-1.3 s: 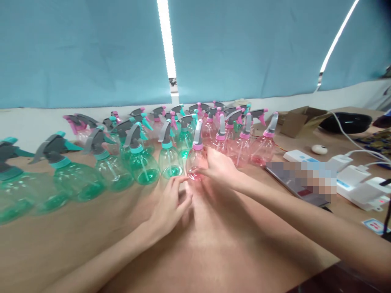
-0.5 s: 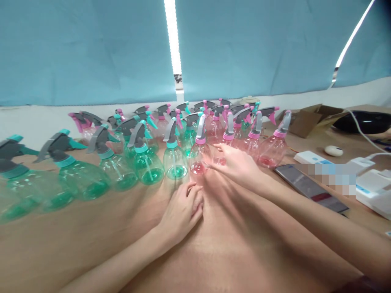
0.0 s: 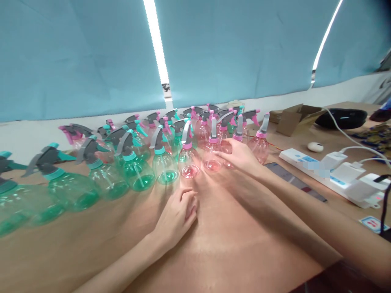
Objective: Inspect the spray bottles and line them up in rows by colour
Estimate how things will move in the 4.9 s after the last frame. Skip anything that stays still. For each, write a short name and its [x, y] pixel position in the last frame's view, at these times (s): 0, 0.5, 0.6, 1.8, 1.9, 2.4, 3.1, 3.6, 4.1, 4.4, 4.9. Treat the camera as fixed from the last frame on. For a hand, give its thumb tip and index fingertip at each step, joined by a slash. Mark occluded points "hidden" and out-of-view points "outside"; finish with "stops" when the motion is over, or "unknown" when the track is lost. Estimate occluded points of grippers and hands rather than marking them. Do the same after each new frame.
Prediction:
pink spray bottle: [213, 149] [213, 151] [215, 153] [153, 229] [147, 230] [153, 228] [157, 224] [156, 231] [153, 221] stops
left hand: [193, 206]/[197, 197] [195, 206]/[200, 198] [195, 206]/[200, 199] [164, 204]/[164, 183] [157, 207]/[159, 183] [159, 210]/[164, 199] [179, 205]/[178, 173] [171, 210]/[174, 198] [162, 204]/[162, 194] [162, 204]/[162, 198] [164, 203]/[169, 192]
right hand: [217, 152]/[221, 142] [208, 153]/[214, 144] [209, 156]/[215, 145] [140, 278]/[153, 214] [151, 272]/[152, 212] [191, 213]/[190, 196] [191, 214]/[187, 194] [192, 214]/[187, 193] [193, 211]/[189, 193] [193, 215]/[187, 196] [191, 217]/[187, 197]

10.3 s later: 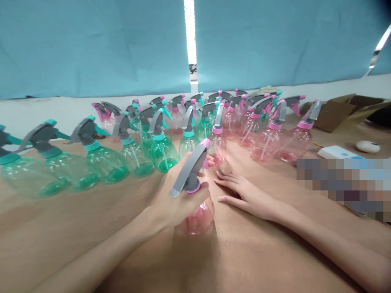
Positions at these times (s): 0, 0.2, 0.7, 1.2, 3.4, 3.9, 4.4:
left hand: [205, 185]/[206, 169] [205, 183]/[208, 159] [205, 180]/[207, 154] unknown

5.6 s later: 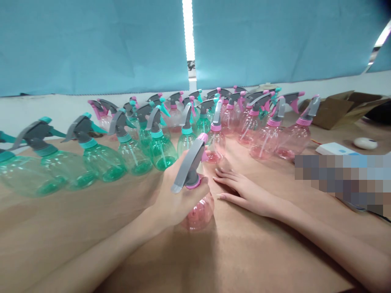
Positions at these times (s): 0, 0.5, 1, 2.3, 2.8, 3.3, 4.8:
pink spray bottle: [195, 192] [194, 193] [192, 194] [193, 191] [244, 180] [265, 175] [240, 133]
right hand: [219, 198]/[212, 179] [219, 198]/[212, 179] [219, 199]/[211, 179] [223, 216]/[211, 178] unknown

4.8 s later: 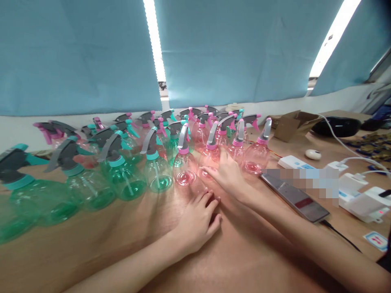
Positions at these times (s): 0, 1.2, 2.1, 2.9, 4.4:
pink spray bottle: [237, 151] [246, 166] [136, 253] [137, 247] [132, 247]
left hand: [219, 216]/[219, 201] [219, 210]/[220, 200] [153, 217]/[151, 182] [149, 227]/[155, 187] [145, 224]/[154, 198]
right hand: [206, 165]/[215, 145] [237, 163]/[247, 160] outside/[145, 228] [180, 235]/[174, 211] [180, 235]/[175, 209]

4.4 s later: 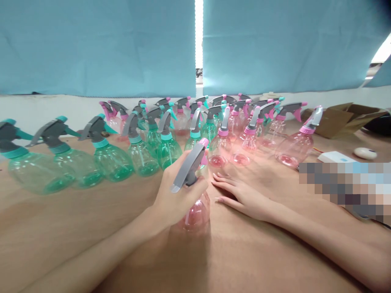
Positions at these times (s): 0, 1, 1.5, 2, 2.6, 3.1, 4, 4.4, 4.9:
left hand: [201, 178]/[209, 159] [199, 178]/[206, 162] [199, 178]/[206, 163] [201, 179]/[207, 161] [199, 180]/[199, 177] [199, 180]/[200, 172] [198, 175]/[202, 158] [199, 173]/[205, 156] [198, 173]/[205, 151]

